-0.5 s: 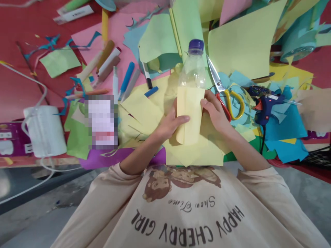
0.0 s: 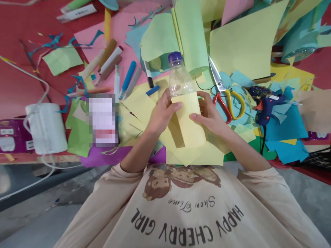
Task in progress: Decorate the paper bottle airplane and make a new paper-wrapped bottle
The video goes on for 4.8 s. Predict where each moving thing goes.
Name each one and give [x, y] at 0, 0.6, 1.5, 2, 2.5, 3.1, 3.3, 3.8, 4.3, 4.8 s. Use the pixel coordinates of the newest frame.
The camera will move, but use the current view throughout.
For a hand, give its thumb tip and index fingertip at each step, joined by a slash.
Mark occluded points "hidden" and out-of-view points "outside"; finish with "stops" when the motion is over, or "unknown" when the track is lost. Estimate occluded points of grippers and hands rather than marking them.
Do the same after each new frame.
plastic bottle wrapped in yellow paper: [185, 103] [194, 91] [192, 73] [185, 76] [177, 93] [188, 77] [185, 83] [171, 65] [173, 70] [173, 70]
yellow paper strip: [145, 110] [145, 110] [145, 110] [145, 110] [145, 110] [145, 110] [145, 110] [145, 110] [176, 125] [186, 115]
left hand: [182, 104]/[180, 89] [194, 120]/[182, 80] [194, 118]/[180, 79] [189, 112]/[172, 78] [164, 95]/[168, 86] [152, 87]/[150, 94] [141, 93]/[136, 96] [145, 107]/[129, 87] [139, 101]/[132, 86] [182, 84]/[175, 71]
right hand: [189, 116]/[193, 95] [196, 105]/[204, 89] [196, 111]/[202, 77] [195, 116]/[196, 84] [192, 130]/[188, 96] [208, 107]/[208, 84] [204, 102]/[201, 83] [197, 78]/[189, 64] [200, 105]/[194, 93] [206, 125]/[187, 121]

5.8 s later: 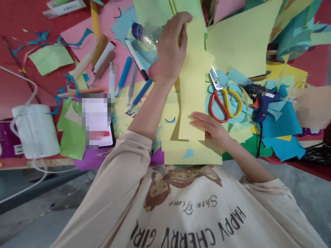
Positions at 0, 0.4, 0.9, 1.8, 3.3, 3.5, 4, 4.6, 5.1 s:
yellow paper strip: [193, 81] [191, 88] [186, 106] [190, 114] [190, 114] [190, 117] [189, 119] [194, 95] [190, 99]
left hand: [178, 31]/[189, 23] [186, 55]/[196, 53] [180, 87]/[187, 87] [189, 100]/[188, 85] [187, 96]/[189, 92] [189, 98]/[191, 95] [189, 100]/[191, 97] [176, 109]/[174, 92] [168, 94]/[147, 76]
right hand: [204, 127]/[189, 126] [195, 123]/[195, 127] [189, 103]/[198, 114] [194, 96]/[199, 97] [196, 94]/[201, 99] [195, 95]/[199, 103] [194, 100]/[198, 105] [213, 82]/[217, 91] [214, 98]/[219, 107]

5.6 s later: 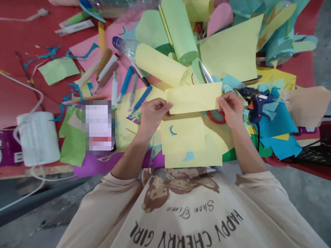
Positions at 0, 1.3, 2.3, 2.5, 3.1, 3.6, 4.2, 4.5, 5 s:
yellow paper strip: [194, 99] [195, 116] [189, 119] [187, 120] [189, 125] [190, 126] [189, 117] stops
white marker with black tip: [139, 73] [139, 73] [139, 73] [139, 73] [142, 80] [145, 86] [203, 121] [206, 125] [224, 111]
black marker cap: [145, 82] [145, 82] [145, 82] [145, 82] [145, 95] [144, 108] hidden hidden hidden
left hand: [173, 103]/[166, 110] [168, 116]/[160, 87] [199, 152]/[204, 132] [194, 135]/[199, 128] [149, 85]/[133, 65] [145, 110]/[139, 92] [186, 129]/[187, 127] [189, 132]/[188, 130] [175, 121]/[179, 109]
right hand: [217, 97]/[220, 104] [213, 100]/[219, 105] [191, 99]/[188, 99] [189, 113]/[184, 116] [188, 113]/[184, 116] [187, 114]/[186, 119] [195, 121]/[192, 124] [196, 126]/[193, 128] [218, 111]/[216, 107]

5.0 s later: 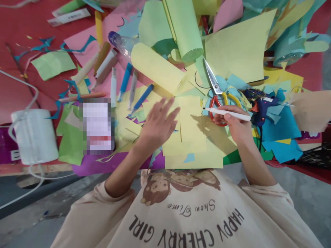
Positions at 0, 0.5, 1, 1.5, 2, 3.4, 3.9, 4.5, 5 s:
white marker with black tip: [228, 114] [215, 102] [200, 110] [198, 111] [198, 111] [203, 108] [207, 105] [212, 102] [214, 101]
left hand: [176, 122]/[181, 109] [194, 152]/[204, 133] [194, 153]/[205, 136] stops
right hand: [222, 113]/[219, 109] [199, 102]/[198, 101] [185, 112]/[190, 114] [183, 113]/[189, 116] [185, 112]/[188, 115] [191, 106]/[194, 111] [194, 105]/[197, 110] [197, 103]/[202, 108] [200, 103]/[205, 108]

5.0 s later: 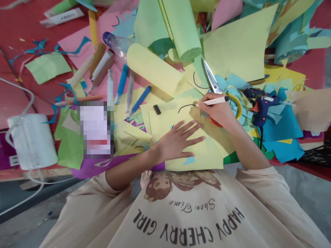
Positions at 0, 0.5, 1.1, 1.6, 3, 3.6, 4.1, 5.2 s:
white marker with black tip: [214, 101] [215, 101] [218, 100] [224, 99] [210, 124] [201, 132] [143, 103] [143, 103]
black marker cap: [157, 109] [157, 109] [157, 109] [157, 109] [184, 125] [177, 131] [130, 118] [130, 118]
left hand: [194, 154]/[205, 137] [194, 154]/[205, 137] [194, 154]/[205, 137] [195, 151]/[204, 136] [188, 127]/[189, 125] [179, 131]/[180, 132] [138, 114]/[132, 110] [191, 124]/[196, 123]
right hand: [199, 104]/[204, 109] [201, 105]/[206, 109] [202, 106]/[209, 109] [207, 106]/[213, 110] [202, 121]/[200, 126] [193, 137]/[191, 133] [195, 140]/[191, 139] [198, 106]/[206, 114]

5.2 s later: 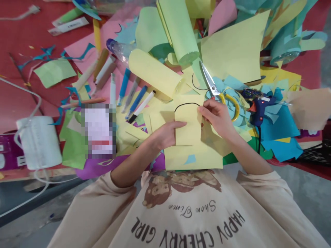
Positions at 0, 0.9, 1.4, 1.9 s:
yellow paper strip: [188, 121] [182, 117] [176, 113] [178, 114]
scissors with red and yellow handles: [216, 94] [223, 91] [224, 121] [217, 130]
left hand: [190, 124]/[195, 124] [182, 118]/[185, 118] [176, 114]/[175, 116] [176, 113]/[175, 119]
right hand: [196, 106]/[204, 115] [222, 102]/[223, 93] [235, 138]/[220, 123] [228, 147]/[210, 134]

